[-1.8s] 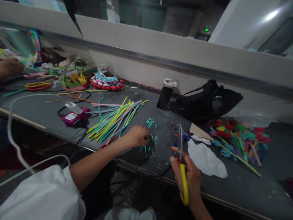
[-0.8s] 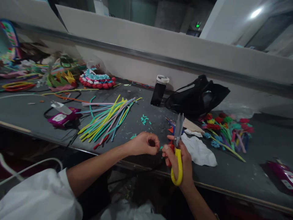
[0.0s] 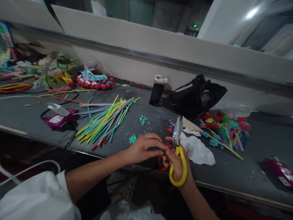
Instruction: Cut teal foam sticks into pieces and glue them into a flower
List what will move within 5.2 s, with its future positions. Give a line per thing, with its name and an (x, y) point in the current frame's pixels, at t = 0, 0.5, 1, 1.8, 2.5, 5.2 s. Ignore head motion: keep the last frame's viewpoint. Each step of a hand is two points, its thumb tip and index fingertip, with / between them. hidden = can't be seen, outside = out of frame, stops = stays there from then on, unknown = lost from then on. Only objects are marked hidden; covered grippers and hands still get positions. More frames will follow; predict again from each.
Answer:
scissors with yellow and red handles: (177, 150) (176, 152) (179, 151) (180, 152) (166, 157) (176, 152)
small teal stick piece: (165, 150) (160, 150) (163, 145) (161, 155) (155, 133) hidden
left hand: (164, 153)/(168, 151) (164, 147)/(160, 149) (164, 149)/(163, 146) (159, 152)/(160, 152) (156, 136)/(154, 137) (150, 147)/(154, 149)
right hand: (166, 146)/(168, 139) (161, 149)/(167, 139) (167, 147)/(172, 140) (165, 148)/(171, 141) (160, 152)/(165, 143) (165, 149)/(169, 142)

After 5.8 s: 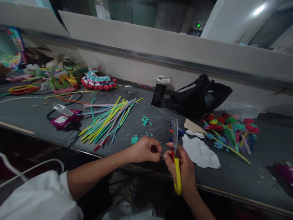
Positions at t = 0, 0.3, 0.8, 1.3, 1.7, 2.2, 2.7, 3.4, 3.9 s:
scissors with yellow and red handles: (176, 158) (185, 154) (185, 153) (185, 153) (179, 155) (182, 155) (184, 155) (177, 158) (171, 160)
small teal stick piece: (162, 155) (146, 121) hidden hidden hidden hidden hidden hidden hidden
small teal stick piece: (160, 153) (160, 153) (160, 153) (163, 154) (165, 155) (165, 152) (167, 152) (164, 157) (160, 135)
left hand: (157, 155)/(160, 157) (143, 123)/(145, 125) (156, 140)/(157, 140) (160, 150)/(161, 151) (163, 152)/(163, 154) (161, 150)/(161, 153) (159, 154)/(161, 156) (161, 156)/(163, 157) (161, 139)/(159, 138)
right hand: (167, 154)/(169, 146) (173, 149)/(177, 143) (173, 150)/(177, 143) (173, 149)/(177, 143) (171, 152)/(173, 144) (172, 152)/(174, 145) (173, 151)/(176, 144) (168, 154)/(170, 146) (165, 154)/(169, 146)

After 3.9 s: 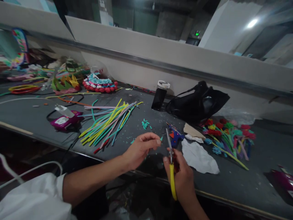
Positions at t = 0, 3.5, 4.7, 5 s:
scissors with yellow and red handles: (171, 164) (178, 162) (183, 160) (169, 164)
small teal stick piece: hidden (151, 139) (162, 155) (160, 139)
left hand: (162, 143)/(160, 141) (151, 140)/(149, 141) (160, 157)/(160, 157) (160, 144)/(159, 143)
right hand: (166, 158)/(169, 150) (170, 156)/(170, 150) (172, 155)/(175, 148) (163, 158)/(168, 149)

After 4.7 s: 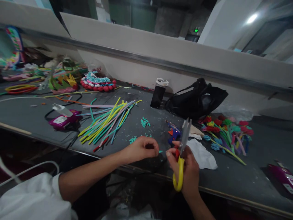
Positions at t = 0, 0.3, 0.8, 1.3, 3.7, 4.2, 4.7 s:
scissors with yellow and red handles: (181, 156) (168, 160) (163, 162) (162, 162) hidden (172, 156) (175, 156)
small teal stick piece: (160, 152) (158, 136) (159, 143) (160, 144) hidden hidden hidden
small teal stick piece: hidden hidden hidden hidden (146, 146) (161, 157) (161, 154)
left hand: (159, 154)/(158, 154) (158, 141)/(157, 140) (161, 146)/(159, 145) (161, 146)/(159, 144) (143, 145)/(146, 148) (158, 157)/(158, 158) (158, 156)/(158, 156)
right hand: (170, 152)/(173, 145) (161, 155)/(166, 146) (158, 157)/(162, 147) (158, 158)/(162, 148) unknown

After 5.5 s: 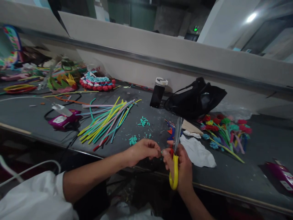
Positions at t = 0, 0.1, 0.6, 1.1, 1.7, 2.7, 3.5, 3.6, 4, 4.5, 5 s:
scissors with yellow and red handles: (175, 154) (175, 155) (161, 163) (161, 163) (161, 163) (164, 163) (170, 159) (171, 158) (177, 154) (179, 156) (176, 157)
small teal stick piece: (162, 153) (160, 143) (155, 136) (155, 137) (155, 138) (158, 137) (148, 127) (149, 127) (161, 151) stops
left hand: (160, 155)/(159, 154) (159, 147)/(159, 147) (157, 141)/(155, 142) (157, 141)/(156, 142) (157, 141)/(156, 141) (159, 141)/(158, 142) (151, 128)/(148, 129) (150, 128)/(147, 129) (158, 151)/(160, 153) (160, 151)/(160, 154) (160, 154)/(160, 155)
right hand: (165, 151)/(169, 144) (166, 151)/(169, 144) (155, 159)/(160, 149) (155, 160)/(160, 150) (155, 159)/(159, 150) (156, 157)/(157, 151) unknown

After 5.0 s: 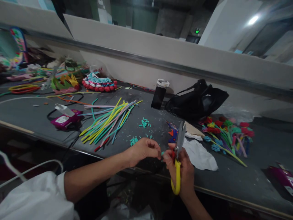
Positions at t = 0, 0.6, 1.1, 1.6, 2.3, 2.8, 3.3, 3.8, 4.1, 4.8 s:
scissors with yellow and red handles: (178, 159) (162, 164) (161, 165) (161, 165) (165, 163) (175, 161) (180, 162) (179, 161) (180, 160) (180, 156)
small teal stick piece: (163, 153) (156, 137) (156, 138) (156, 138) (156, 136) (142, 122) hidden hidden hidden hidden
small teal stick piece: hidden hidden hidden hidden hidden hidden hidden (138, 143) (142, 134) (140, 120)
left hand: (161, 156)/(161, 156) (157, 140)/(155, 141) (158, 141)/(156, 144) (157, 141)/(155, 143) (156, 139)/(154, 141) (140, 124)/(143, 125) (136, 139)/(139, 140) (135, 146)/(137, 148) (142, 135)/(141, 134) (140, 123)/(144, 120)
right hand: (167, 154)/(170, 147) (156, 160)/(161, 150) (155, 159)/(160, 151) (155, 160)/(159, 152) (158, 158)/(159, 155) (167, 156)/(166, 152) (170, 157)/(170, 152) (170, 157)/(170, 152) (170, 157)/(170, 152) (172, 152)/(170, 149)

